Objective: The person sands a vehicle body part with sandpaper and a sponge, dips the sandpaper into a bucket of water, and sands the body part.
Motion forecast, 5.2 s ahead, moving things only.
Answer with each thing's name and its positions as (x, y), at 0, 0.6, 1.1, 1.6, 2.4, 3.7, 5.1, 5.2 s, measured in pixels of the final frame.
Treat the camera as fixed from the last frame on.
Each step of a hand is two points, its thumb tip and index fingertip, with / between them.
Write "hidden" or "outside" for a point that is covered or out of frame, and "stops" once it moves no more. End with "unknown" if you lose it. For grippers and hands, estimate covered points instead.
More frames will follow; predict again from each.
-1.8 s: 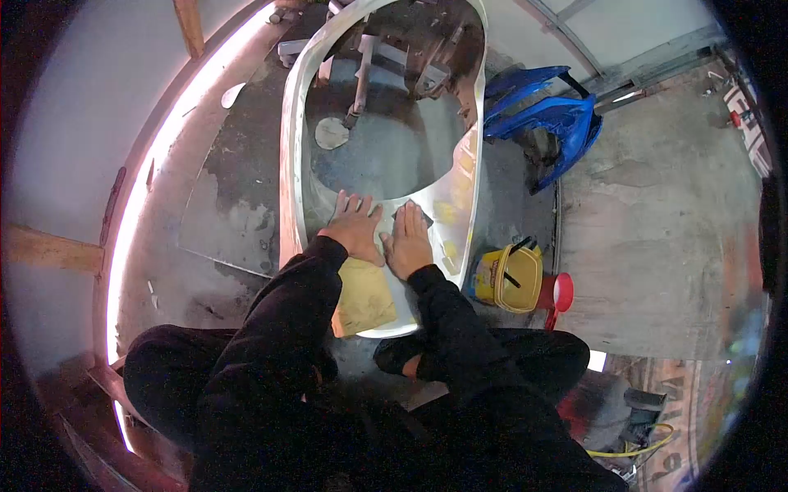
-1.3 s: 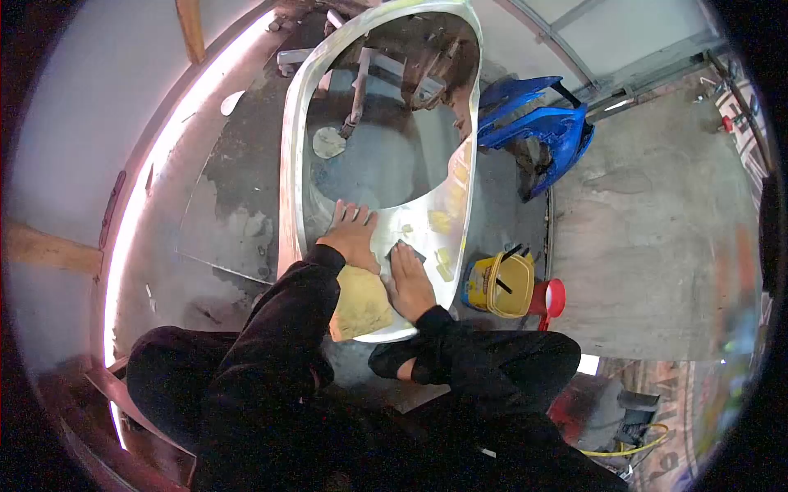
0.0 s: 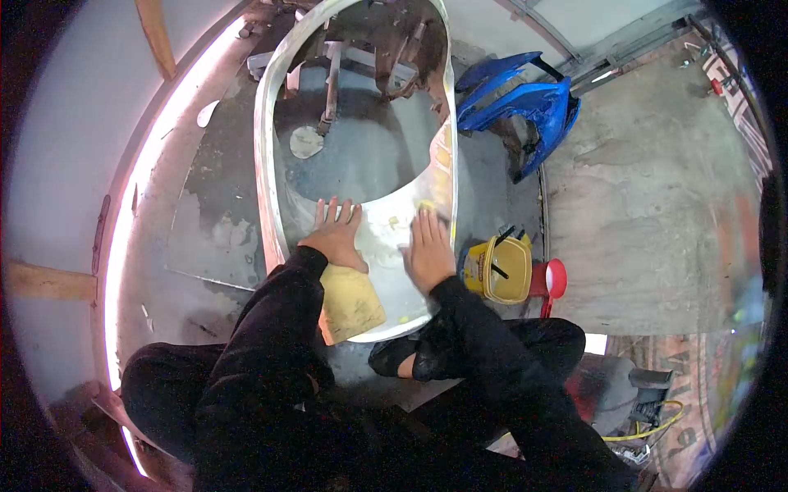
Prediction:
dark folded sandpaper: (432, 221) (422, 235) (423, 208) (437, 249) (421, 316) (411, 324) (427, 295) (418, 303)
left hand: (362, 273)/(355, 205) (359, 273)/(358, 211) (360, 270)/(359, 208) (361, 267)/(360, 204) (387, 280)/(372, 228) (392, 295)/(375, 222) stops
right hand: (399, 248)/(417, 217) (392, 261)/(411, 230) (390, 237)/(411, 204) (434, 280)/(427, 249) (417, 338)/(406, 317) (404, 350)/(396, 332) (440, 302)/(439, 277) (441, 310)/(431, 286)

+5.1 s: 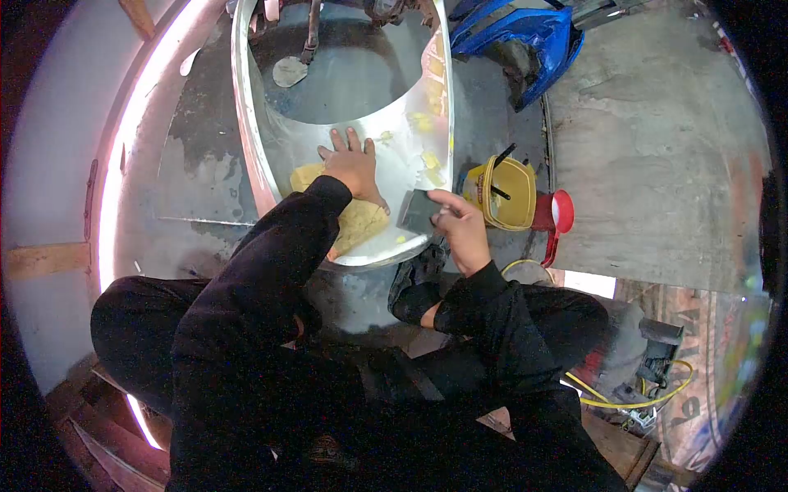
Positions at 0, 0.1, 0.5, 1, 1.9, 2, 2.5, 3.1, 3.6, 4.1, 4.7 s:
dark folded sandpaper: (419, 212) (409, 222) (408, 222) (403, 226) (413, 237) (430, 224) (428, 221) (397, 238) (414, 218) (427, 205) (425, 225)
right hand: (433, 219)/(431, 192) (435, 230)/(422, 202) (429, 231)/(423, 206) (417, 236)/(393, 209) (410, 256)/(407, 237) (422, 240)/(422, 222) (417, 234)/(420, 220) (391, 260)/(389, 243) (403, 237)/(404, 221) (415, 221)/(413, 205) (423, 248)/(418, 227)

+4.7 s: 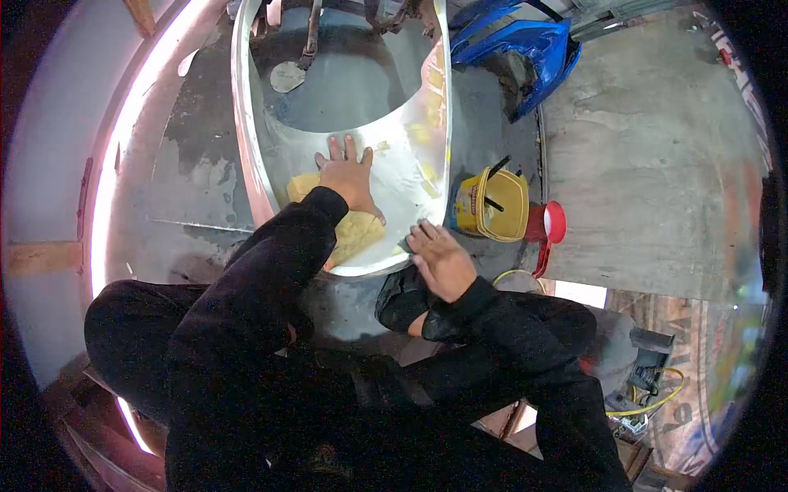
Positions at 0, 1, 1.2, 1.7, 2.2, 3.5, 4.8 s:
dark folded sandpaper: (419, 236) (440, 216) (439, 223) (437, 222) (436, 229) (438, 212) (399, 239)
right hand: (416, 259)/(412, 238) (432, 238)/(431, 219) (435, 236)/(431, 221) (429, 239)/(427, 223) (429, 244)/(427, 234) (423, 232)/(423, 224) (391, 264)/(390, 255)

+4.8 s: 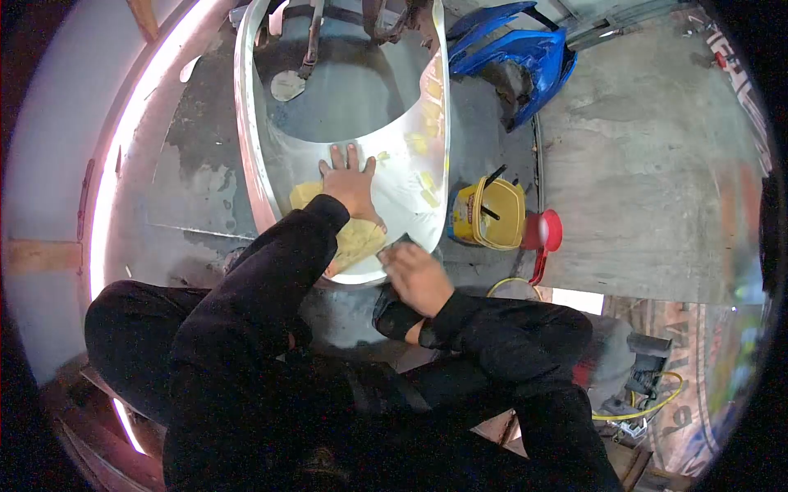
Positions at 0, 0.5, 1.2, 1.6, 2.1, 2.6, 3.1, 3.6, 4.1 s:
dark folded sandpaper: (396, 247) (407, 241) (415, 251) (398, 261) (399, 262) (401, 262) (402, 260) (403, 258) (420, 250)
right hand: (388, 271)/(388, 262) (399, 260)/(397, 248) (406, 278)/(398, 257) (397, 286)/(387, 267) (397, 284)/(391, 266) (398, 284)/(389, 268) (399, 279)/(396, 268) (396, 283)/(387, 271) (412, 269)/(408, 256)

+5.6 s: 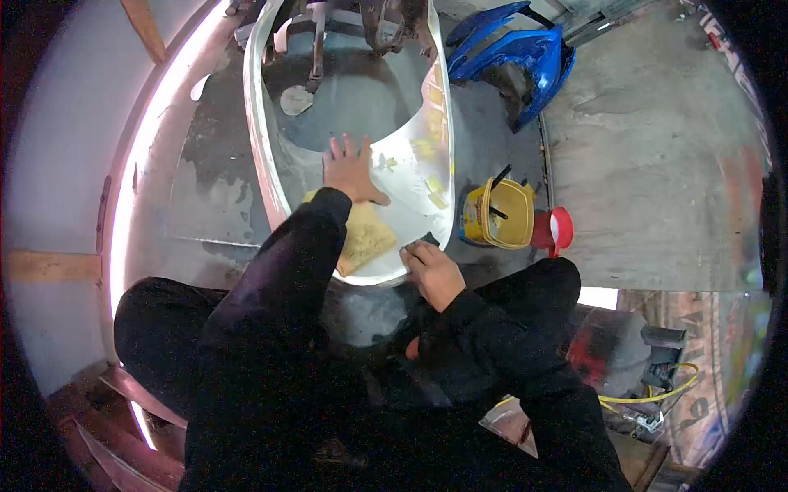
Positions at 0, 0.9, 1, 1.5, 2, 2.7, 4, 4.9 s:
dark folded sandpaper: (421, 245) (426, 171) (422, 171) (433, 165) (442, 164) (421, 172) (432, 167) (440, 160)
yellow sponge: (361, 234) (361, 234) (361, 234) (354, 155) stops
white vehicle body panel: (378, 162) (368, 98) stops
left hand: (383, 203)/(363, 136) (369, 122)/(348, 87) (381, 136)/(360, 95) (386, 203)/(383, 135) (388, 207)/(389, 139) (388, 203)/(391, 136) stops
right hand: (414, 274)/(403, 252) (416, 195)/(408, 177) (415, 195)/(408, 178) (422, 183)/(418, 171) (428, 183)/(425, 172) (413, 194)/(408, 185) (422, 187)/(421, 176) (429, 175)/(428, 164)

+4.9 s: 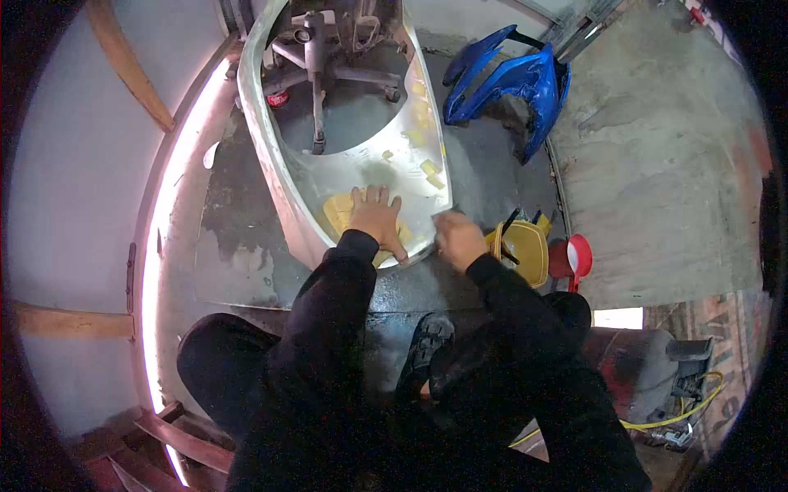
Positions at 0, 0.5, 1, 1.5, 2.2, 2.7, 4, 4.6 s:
dark folded sandpaper: (446, 218) (445, 216) (445, 217) (442, 214) (433, 227) (426, 223) (447, 209) (397, 248)
yellow sponge: (364, 226) (364, 225) (364, 225) (365, 225) (365, 225) (364, 224) (364, 224) (326, 238)
white vehicle body panel: (368, 165) (370, 165) (370, 165) (370, 165) (371, 165) (370, 164) (371, 165) (351, 178)
left hand: (398, 261)/(394, 196) (399, 262)/(397, 195) (399, 260)/(397, 194) (399, 259)/(396, 195) (399, 260)/(397, 195) (400, 261)/(397, 195) (399, 263)/(397, 196) (358, 266)/(364, 220)
right hand: (436, 234)/(434, 223) (438, 233)/(438, 224) (435, 236)/(434, 226) (435, 234)/(436, 222) (429, 245)/(424, 230) (425, 245)/(420, 234) (434, 233)/(433, 218) (393, 276)/(385, 264)

